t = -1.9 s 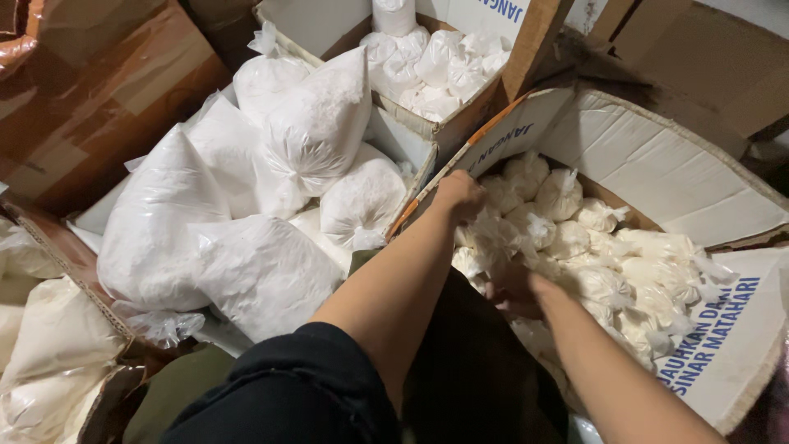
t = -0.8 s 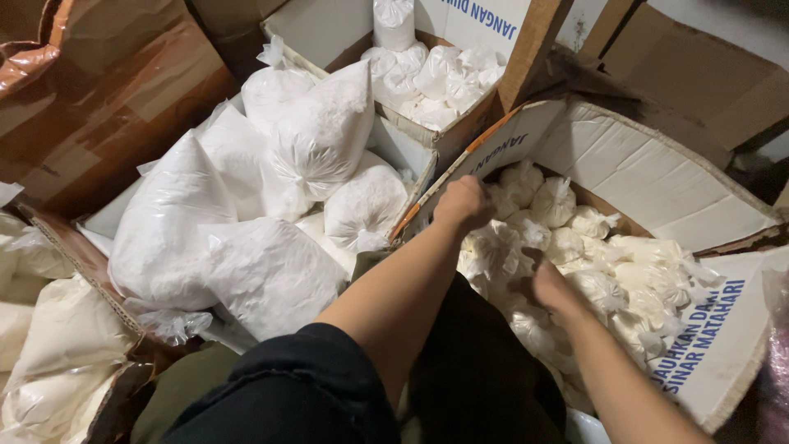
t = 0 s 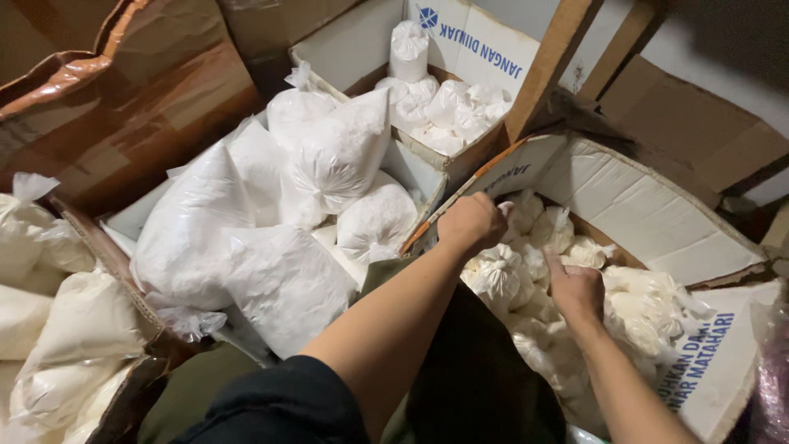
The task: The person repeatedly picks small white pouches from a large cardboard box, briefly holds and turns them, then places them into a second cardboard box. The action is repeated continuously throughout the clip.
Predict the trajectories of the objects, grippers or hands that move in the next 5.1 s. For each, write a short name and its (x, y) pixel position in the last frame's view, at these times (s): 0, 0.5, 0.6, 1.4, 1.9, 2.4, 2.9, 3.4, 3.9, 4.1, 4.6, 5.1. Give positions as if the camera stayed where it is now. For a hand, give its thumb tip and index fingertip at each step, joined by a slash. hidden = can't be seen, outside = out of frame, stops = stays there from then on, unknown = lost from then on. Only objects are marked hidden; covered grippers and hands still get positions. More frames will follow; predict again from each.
large cream powder pouch: hidden (92, 430) (92, 430) (92, 430) (92, 430) (92, 430) (92, 430) (88, 419) (80, 423) (62, 430) outside outside
left hand: (511, 206)/(482, 212) (468, 221)/(456, 217) (457, 215)/(448, 205) (253, 278)/(265, 268) (71, 406)/(90, 386) outside outside outside outside outside outside outside
right hand: (547, 251)/(553, 283) (537, 268)/(529, 272) (525, 279)/(520, 264) (321, 262)/(321, 248) (187, 356)/(190, 338) outside/(22, 433) (112, 417)/(118, 398) (148, 391)/(143, 365) (154, 388)/(142, 352) (135, 401)/(119, 353) outside outside

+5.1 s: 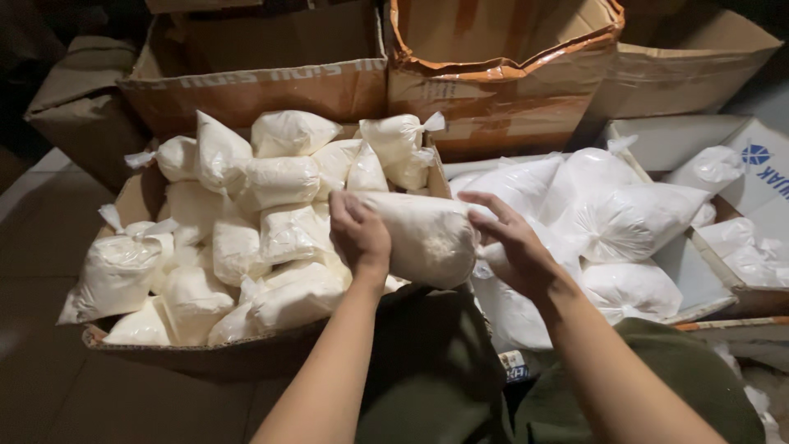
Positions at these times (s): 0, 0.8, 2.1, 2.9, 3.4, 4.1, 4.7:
large cream powder pouch: (419, 237) (517, 261) (608, 325) (704, 329) (779, 335) outside outside
left hand: (349, 197)/(356, 201) (436, 248)/(449, 245) (606, 293)/(597, 284) (605, 229)/(654, 288) (709, 255)/(737, 300) (721, 256)/(709, 307) (732, 271)/(723, 308)
right hand: (473, 216)/(458, 195) (549, 260)/(524, 251) (650, 284)/(624, 270) outside/(741, 266) outside outside outside

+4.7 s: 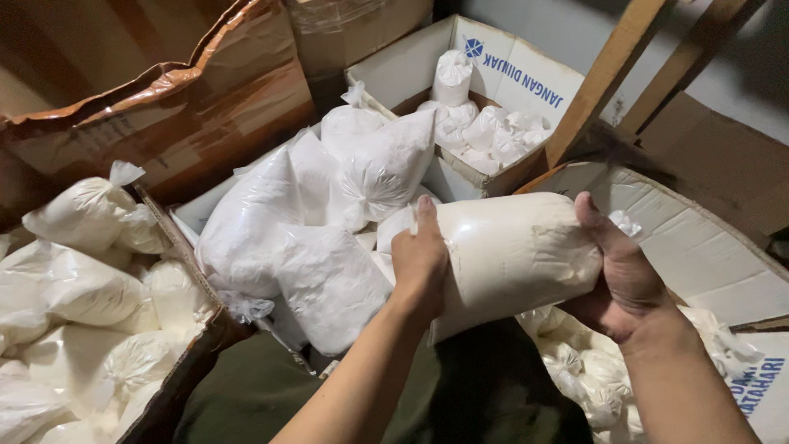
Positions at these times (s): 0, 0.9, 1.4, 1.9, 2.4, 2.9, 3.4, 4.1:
large cream powder pouch: (508, 257) (592, 231) (623, 226) (602, 220) (550, 229) (540, 224) (538, 235) (531, 239)
left hand: (425, 198)/(447, 228) (527, 165)/(533, 201) (564, 184)/(569, 215) (538, 194)/(537, 215) (522, 191)/(514, 210) (548, 225)/(532, 212) (544, 218)/(545, 205) (523, 211)/(520, 217)
right hand: (588, 194)/(527, 206) (641, 208)/(616, 207) (652, 208)/(650, 207) (617, 209)/(626, 212) (543, 223)/(557, 222) (536, 220)/(532, 220) (556, 221)/(547, 224) (545, 231)/(532, 235)

